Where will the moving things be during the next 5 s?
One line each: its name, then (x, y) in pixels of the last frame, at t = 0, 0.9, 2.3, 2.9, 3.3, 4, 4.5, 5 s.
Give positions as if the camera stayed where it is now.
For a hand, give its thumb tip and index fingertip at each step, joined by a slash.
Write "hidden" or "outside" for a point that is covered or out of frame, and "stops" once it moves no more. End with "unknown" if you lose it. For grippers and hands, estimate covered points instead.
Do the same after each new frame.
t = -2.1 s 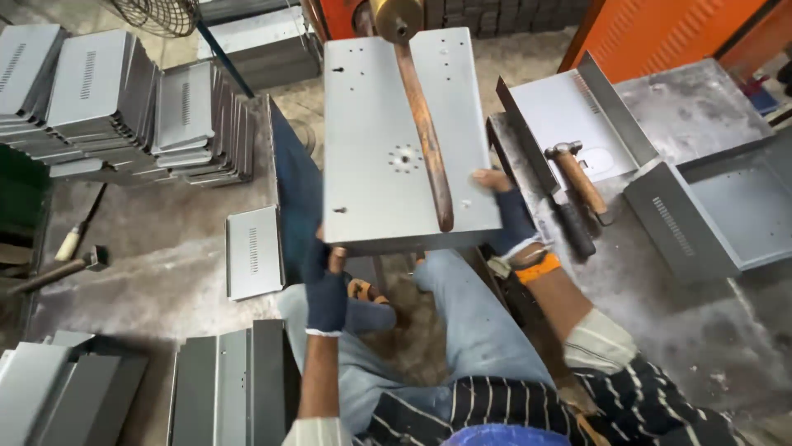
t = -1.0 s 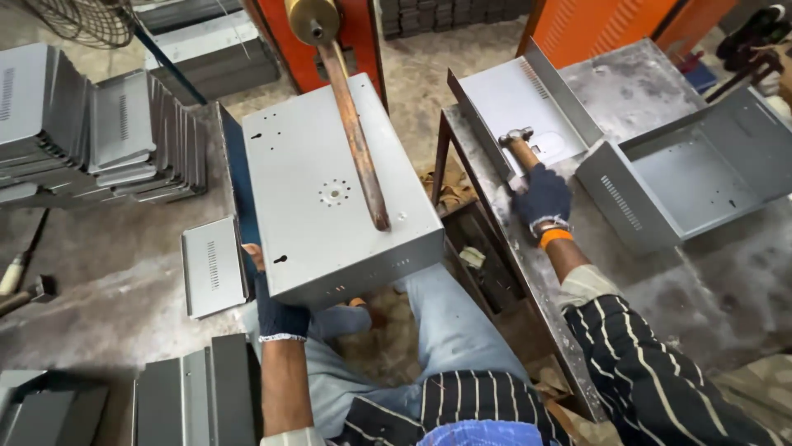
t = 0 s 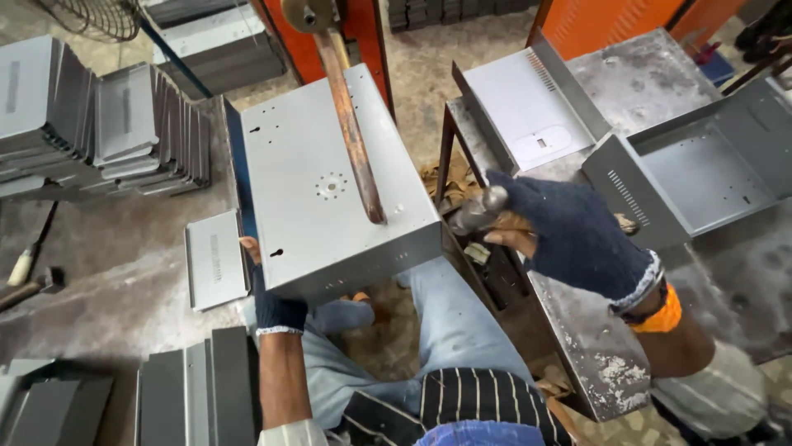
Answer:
gray sheet-metal enclosure: (337, 188) (334, 186) (417, 149) (414, 200) (458, 151) (475, 157) (479, 161) (454, 150)
wooden-handled ball-peen hammer: (526, 217) (498, 237) (496, 162) stops
left hand: (243, 243)/(290, 222) (247, 249)/(293, 224) (318, 189)/(326, 183) (372, 203)/(318, 162) (387, 223)/(344, 168) (385, 231)/(360, 184) (387, 237)/(365, 193) (353, 208)/(342, 173)
right hand: (489, 238)/(482, 186) (476, 222)/(469, 211) (471, 182)/(457, 174) (404, 153)/(422, 168) (403, 130)/(434, 148) (409, 151)/(443, 163) (409, 170)/(441, 180) (402, 159)/(418, 154)

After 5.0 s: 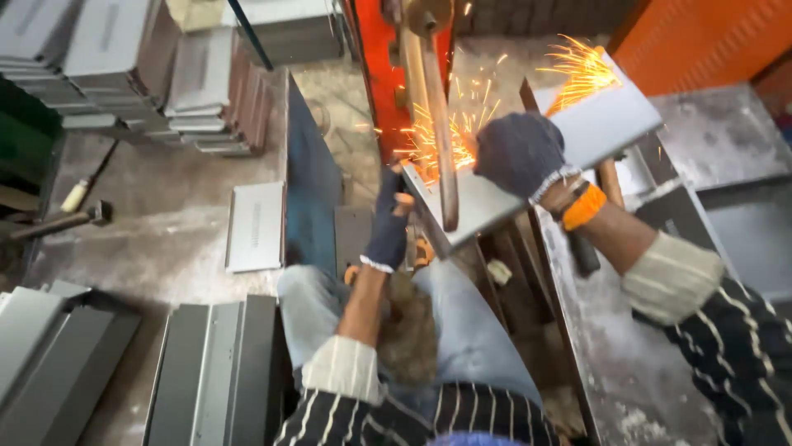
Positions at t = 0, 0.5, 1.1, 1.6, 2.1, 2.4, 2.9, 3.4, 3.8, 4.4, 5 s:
gray sheet-metal enclosure: (530, 159) (546, 201) (361, 235) (354, 175) (349, 174) (349, 174) (349, 177) (360, 161) (366, 174) (364, 234) (786, 199)
left hand: (415, 198)/(407, 162) (353, 225)/(392, 203) (428, 197)/(400, 219) (420, 163)/(397, 173) (417, 159)/(396, 171) (413, 171)/(396, 170) (412, 170)/(400, 170) (420, 150)/(409, 149) (425, 153)/(414, 150) (427, 202)/(411, 217) (726, 339)/(729, 306)
right hand: (476, 159)/(492, 156) (475, 185)/(506, 208) (518, 231)/(507, 196) (454, 233)/(471, 174) (451, 225)/(469, 177) (450, 224)/(465, 178) (454, 223)/(466, 178) (478, 185)/(477, 163) (487, 179)/(480, 163) (512, 203)/(491, 198) outside

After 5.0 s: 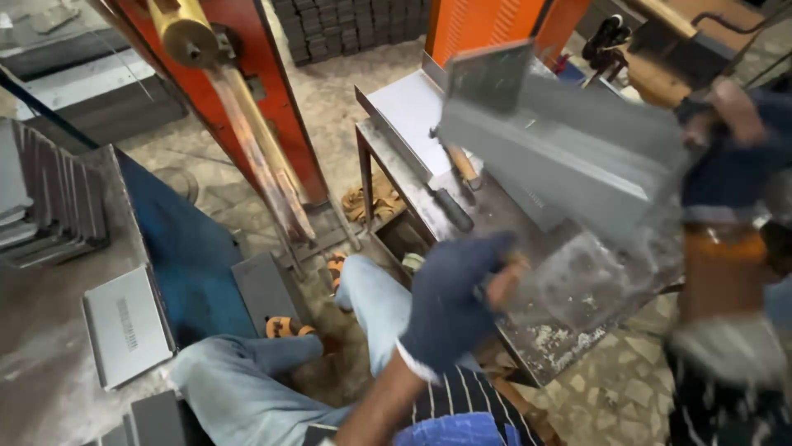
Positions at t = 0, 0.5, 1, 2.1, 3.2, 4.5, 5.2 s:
gray sheet-metal enclosure: (563, 142) (574, 123) hidden (522, 160) stops
gray sheet-metal enclosure: outside outside outside (4, 286) (369, 187) (343, 187) (314, 139)
small vented metal panel: (127, 326) (127, 326) (127, 326) (127, 326) (97, 333) (260, 275) (235, 217)
left hand: (519, 272)/(514, 245) (413, 227)/(412, 239) (190, 323)/(172, 325) outside (143, 293)/(121, 299) (261, 291)/(299, 267) (318, 267)/(246, 226)
right hand: (652, 81)/(647, 109) (582, 142)/(598, 161) (259, 392)/(257, 375) (143, 348)/(199, 211) (337, 261)/(331, 251) (355, 294)/(343, 269) (325, 201)/(322, 189)

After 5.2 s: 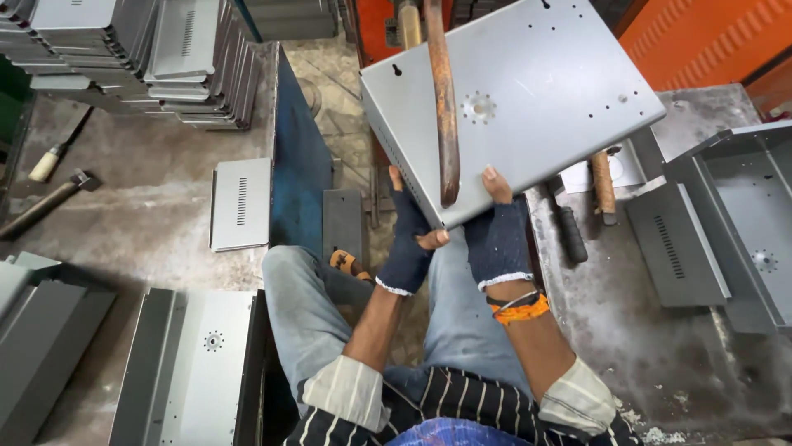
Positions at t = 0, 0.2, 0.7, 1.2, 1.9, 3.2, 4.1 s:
gray sheet-metal enclosure: (507, 109) (510, 107) (504, 107) (512, 103) (496, 148) (509, 126) (505, 117)
small vented metal panel: (400, 159) (401, 152) (396, 149) (400, 149) (472, 242) (497, 236) (512, 229)
left hand: (447, 237)/(389, 167) (448, 228)/(392, 161) (448, 224)/(390, 158) (442, 233)/(390, 162) (393, 202)/(400, 164) (409, 218)/(413, 198) (419, 227)/(391, 186)
right hand: (490, 177)/(484, 163) (493, 169)/(482, 162) (488, 169)/(477, 163) (488, 179)/(477, 167) (563, 184)/(547, 169) (580, 174)/(591, 135) (572, 156)/(557, 141)

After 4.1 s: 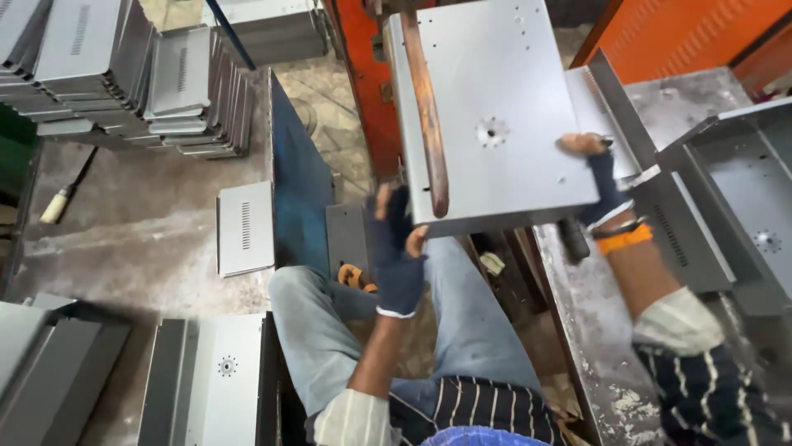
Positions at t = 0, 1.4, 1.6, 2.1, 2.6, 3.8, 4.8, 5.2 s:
gray sheet-metal enclosure: (489, 118) (391, 123) (409, 115) (472, 227) (538, 161) (535, 166) (525, 225) (429, 271)
small vented metal panel: (507, 223) (380, 226) (398, 217) (409, 224) (431, 221) (430, 235) (416, 262) (324, 269)
left hand: (417, 230)/(387, 193) (304, 219)/(312, 210) (335, 215)/(332, 201) (408, 180)/(371, 158) (442, 226)/(421, 174) (440, 231)/(419, 185) (334, 236)/(368, 213) (387, 232)/(385, 255)
right hand: (557, 147)/(542, 135) (456, 154)/(448, 150) (482, 153)/(470, 148) (487, 169)/(500, 151) (461, 168)/(486, 183) (458, 181)/(483, 187) (465, 211)/(489, 230) (566, 211)/(557, 210)

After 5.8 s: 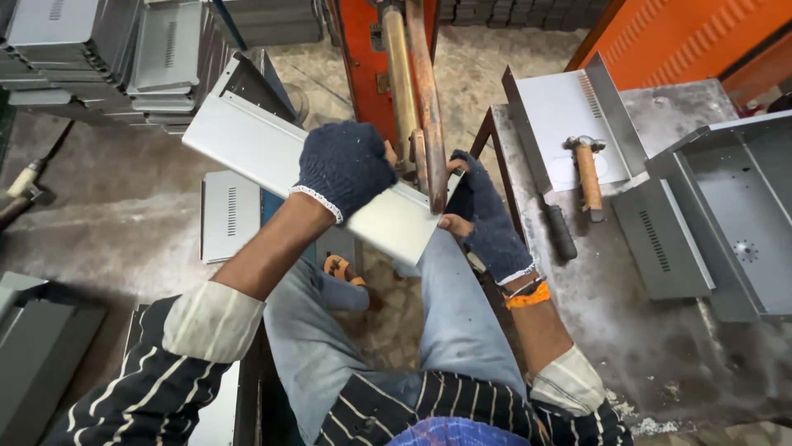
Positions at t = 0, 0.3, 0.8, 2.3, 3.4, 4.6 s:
gray sheet-metal enclosure: (322, 167) (323, 166) (320, 170) (335, 165) (780, 257) hidden
small vented metal panel: (247, 84) (258, 90) (254, 99) (259, 89) hidden hidden
gray sheet-metal enclosure: (217, 390) (217, 390) (217, 390) (217, 390) hidden (177, 396)
left hand: (389, 152)/(371, 161) (388, 152)/(371, 159) (388, 160)/(372, 165) (395, 157)/(384, 158) (772, 413)/(757, 370) (252, 365)/(238, 363)
right hand: (434, 223)/(453, 165) (432, 221)/(450, 164) (432, 220)/(444, 174) (459, 195)/(461, 160) (765, 209)/(751, 228) (303, 319)/(295, 309)

